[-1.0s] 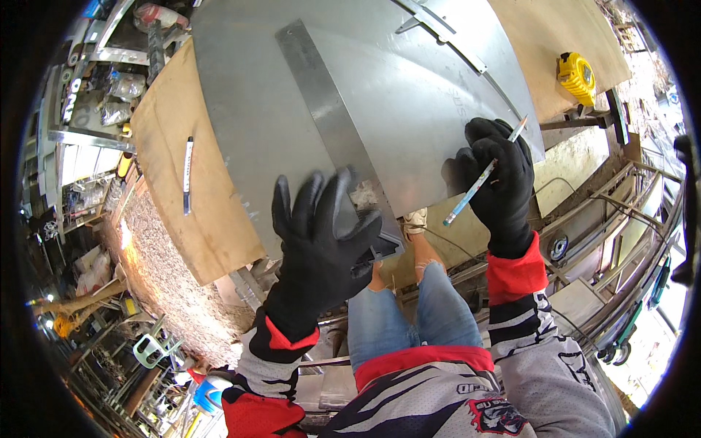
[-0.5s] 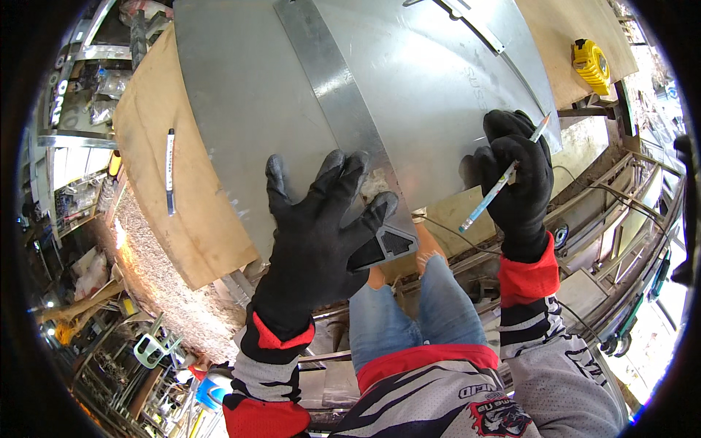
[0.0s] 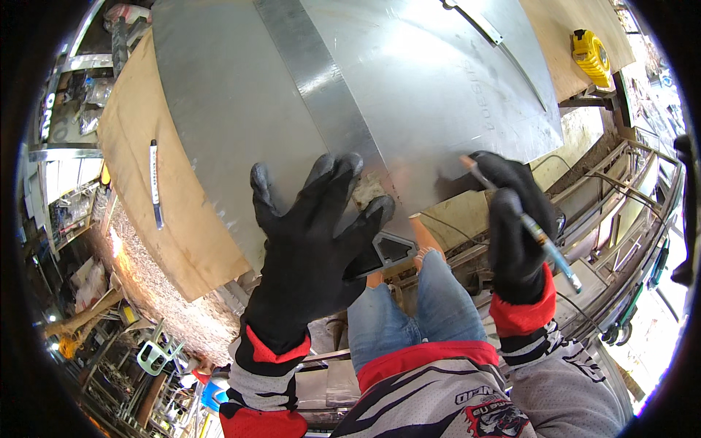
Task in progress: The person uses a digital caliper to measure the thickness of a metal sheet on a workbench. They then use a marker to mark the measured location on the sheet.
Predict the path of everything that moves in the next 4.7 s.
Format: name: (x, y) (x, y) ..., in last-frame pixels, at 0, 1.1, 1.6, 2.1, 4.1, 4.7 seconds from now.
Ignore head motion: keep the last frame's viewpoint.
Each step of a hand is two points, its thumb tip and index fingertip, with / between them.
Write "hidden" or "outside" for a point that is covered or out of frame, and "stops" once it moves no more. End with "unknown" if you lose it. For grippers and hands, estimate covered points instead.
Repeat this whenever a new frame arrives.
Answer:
steel try square with black handle: (336, 109) (338, 112) (335, 114) (337, 114) (260, 171) (262, 165)
light blue pencil: (526, 222) (454, 241) (461, 238) (454, 237) (426, 319) (391, 298)
left hand: (366, 265)/(387, 206) (367, 267)/(387, 208) (369, 265)/(386, 208) (364, 268)/(388, 206) (303, 293)/(309, 243) (301, 286)/(309, 236)
right hand: (502, 196)/(483, 160) (419, 221)/(430, 208) (423, 224)/(432, 210) (418, 219)/(425, 206) (396, 315)/(395, 298) (361, 280)/(364, 264)

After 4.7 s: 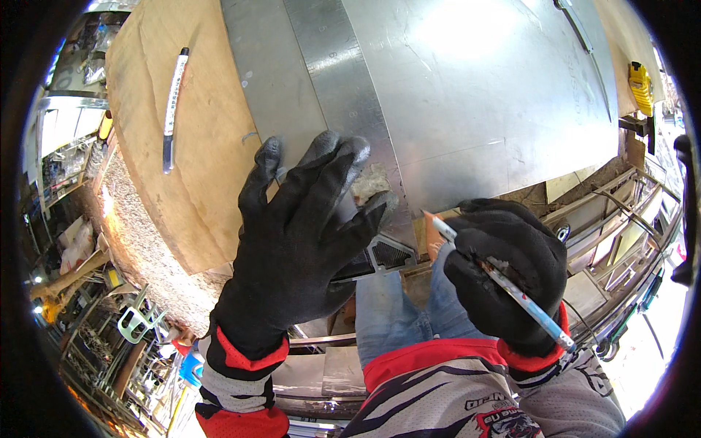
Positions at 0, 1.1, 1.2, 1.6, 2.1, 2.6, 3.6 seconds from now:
steel try square with black handle: (349, 96) (347, 94) (340, 84) (266, 165) (228, 118) stops
light blue pencil: (499, 279) (502, 297) (479, 305) (557, 211) (591, 144) (599, 47) hidden
steel caliper: (576, 30) (576, 30) (576, 30) (576, 30) (576, 30) outside (593, 5)
left hand: (354, 263)/(384, 199) (359, 260)/(382, 200) (357, 262)/(379, 201) (270, 270)/(267, 250) (294, 238)/(241, 246) (365, 283)/(338, 272) (361, 307)/(359, 306)
right hand: (452, 259)/(464, 239) (449, 281)/(451, 267) (458, 301)/(460, 287) (541, 269)/(548, 262) (585, 170)/(583, 175) (548, 19)/(548, 12) (571, 20)/(574, 16)

